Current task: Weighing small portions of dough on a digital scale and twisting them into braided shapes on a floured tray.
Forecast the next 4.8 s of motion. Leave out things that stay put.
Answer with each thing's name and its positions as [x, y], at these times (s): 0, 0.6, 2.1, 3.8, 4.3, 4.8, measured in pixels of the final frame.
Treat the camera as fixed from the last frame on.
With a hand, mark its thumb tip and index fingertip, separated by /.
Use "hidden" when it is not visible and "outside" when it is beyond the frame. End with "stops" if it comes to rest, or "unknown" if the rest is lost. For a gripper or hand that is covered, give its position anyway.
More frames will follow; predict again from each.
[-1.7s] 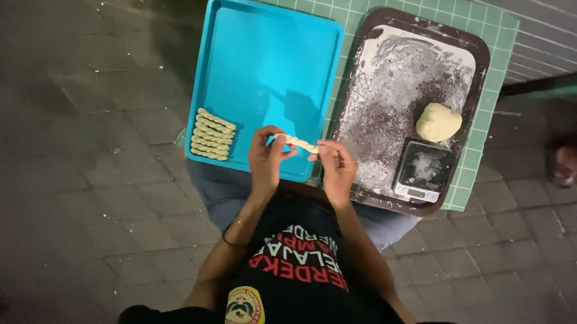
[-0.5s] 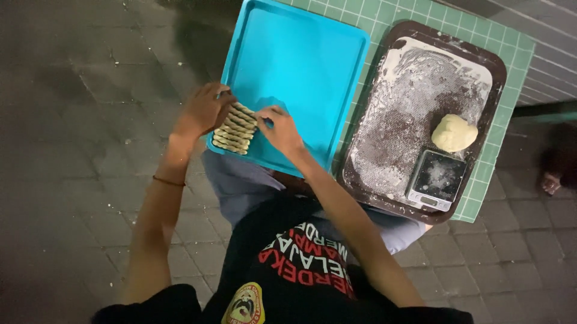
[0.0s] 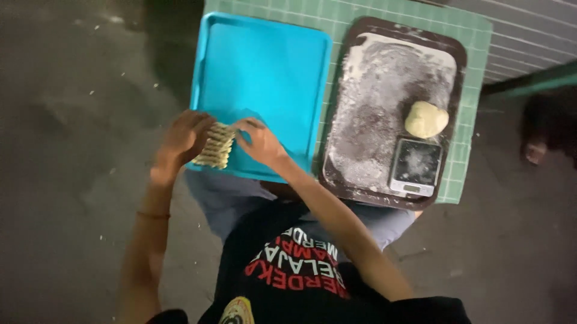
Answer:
left hand: [208, 130]/[213, 121] [275, 148]/[285, 139] [282, 154]/[291, 148] outside unknown
right hand: [239, 132]/[235, 124] [414, 129]/[416, 132] [404, 129]/[417, 115] [407, 117]/[415, 107] [402, 115]/[409, 109] [402, 113]/[409, 111]

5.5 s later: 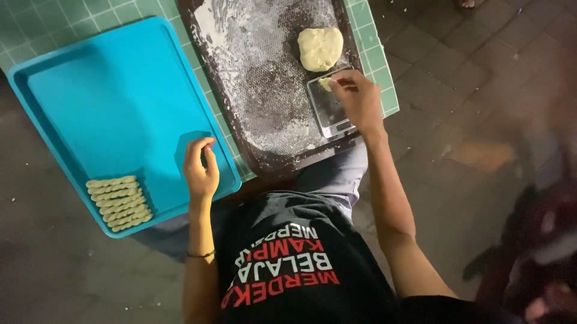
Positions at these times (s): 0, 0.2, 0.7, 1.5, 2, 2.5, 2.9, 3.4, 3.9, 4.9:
small dough piece: [327, 84] [327, 83] [331, 88] [328, 92] [326, 95] [326, 97] [306, 106] [239, 163] [226, 168] [187, 163]
left hand: [206, 146]/[213, 138] [208, 146]/[214, 137] [204, 145]/[213, 137] [200, 151]/[202, 143] [201, 153]/[202, 147] [199, 154]/[201, 148] [209, 157]/[207, 144] [234, 168]/[236, 163] [235, 175]/[230, 153] [192, 163]/[194, 154]
right hand: [329, 84]/[335, 80] [330, 84]/[332, 80] [333, 84]/[335, 83] [317, 69]/[315, 56] [316, 63]/[320, 58] [322, 96]/[325, 87] [305, 115]/[306, 104] [249, 166]/[240, 166] [238, 168]/[233, 172] [312, 64]/[312, 48]

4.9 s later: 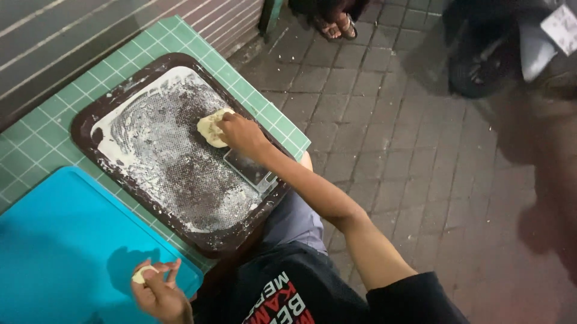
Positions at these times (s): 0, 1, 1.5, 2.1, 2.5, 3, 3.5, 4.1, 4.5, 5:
small dough piece: [143, 274] [164, 252] [171, 249] [181, 231] [184, 229] [169, 242] [173, 249] [192, 263] [166, 273] [165, 276]
left hand: [147, 273]/[147, 263] [167, 259]/[156, 243] [166, 258]/[163, 243] [175, 242]/[171, 229] [184, 237]/[177, 226] [175, 245]/[169, 233] [178, 253]/[173, 242] [174, 261]/[187, 253] [160, 275]/[178, 272] [158, 273]/[168, 264]
right hand: [224, 136]/[219, 124] [226, 131]/[228, 125] [225, 129]/[223, 124] [213, 177]/[211, 177] [193, 231]/[188, 226] [195, 250]/[182, 245] [196, 250]/[183, 245] [207, 265]/[190, 255] [239, 147]/[235, 133] [235, 141]/[235, 132]

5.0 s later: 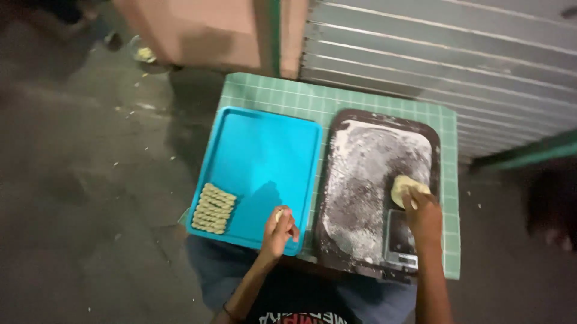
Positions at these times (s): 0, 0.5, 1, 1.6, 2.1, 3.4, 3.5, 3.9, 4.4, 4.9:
small dough piece: [280, 216] [288, 214] [308, 214] [318, 220] [328, 229] [325, 235] [306, 227] hidden hidden hidden
left hand: [285, 210]/[290, 212] [286, 212]/[297, 205] [301, 213]/[308, 202] [313, 222]/[317, 209] [321, 236]/[330, 220] [317, 238]/[325, 233] [300, 220]/[312, 222] [321, 234]/[336, 251] [314, 240]/[345, 215] [283, 289]/[297, 235]
right hand: [404, 196]/[409, 191] [408, 198]/[415, 202] [361, 213]/[363, 207] [321, 225]/[320, 216] [331, 229]/[323, 239] [334, 235]/[320, 242] [335, 235]/[322, 242] [315, 261]/[316, 215] [321, 280]/[313, 213] [316, 290]/[308, 216]

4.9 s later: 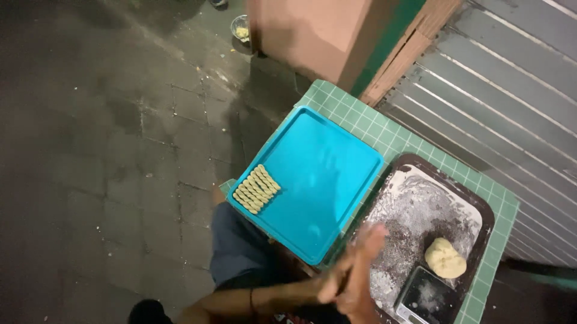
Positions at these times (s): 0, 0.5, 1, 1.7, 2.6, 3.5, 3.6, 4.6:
small dough piece: hidden hidden hidden hidden hidden [324, 234] [323, 233] [340, 237]
left hand: [326, 288]/[363, 245] [330, 215]/[346, 197] [331, 309]/[355, 232] [409, 298]/[421, 305] [315, 238]/[328, 248] [320, 227]/[333, 226] [321, 232]/[333, 223] [338, 244]/[346, 228]

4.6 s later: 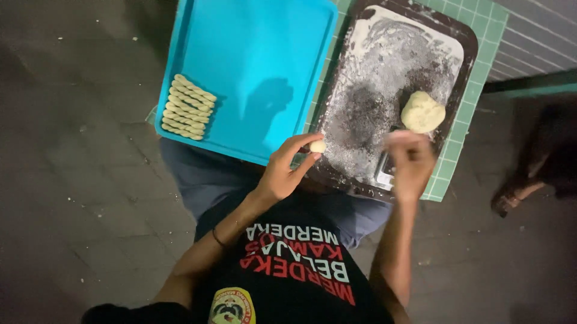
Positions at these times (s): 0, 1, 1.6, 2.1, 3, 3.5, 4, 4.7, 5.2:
small dough piece: [317, 146] [323, 177] [326, 181] hidden hidden hidden hidden hidden hidden
left hand: [317, 155]/[323, 133] [326, 185]/[334, 166] [327, 180]/[333, 170] [330, 171]/[352, 164] [320, 181]/[354, 151] [306, 143]/[333, 118] [310, 204]/[322, 168] [301, 151]/[314, 134] [304, 171]/[333, 134]
right hand: [391, 138]/[393, 135] [326, 174]/[313, 168] [335, 179]/[316, 164] [322, 174]/[319, 176] [339, 239]/[352, 153] [291, 230]/[315, 161] [310, 247]/[334, 165] [301, 267]/[319, 180] [327, 214]/[345, 154]

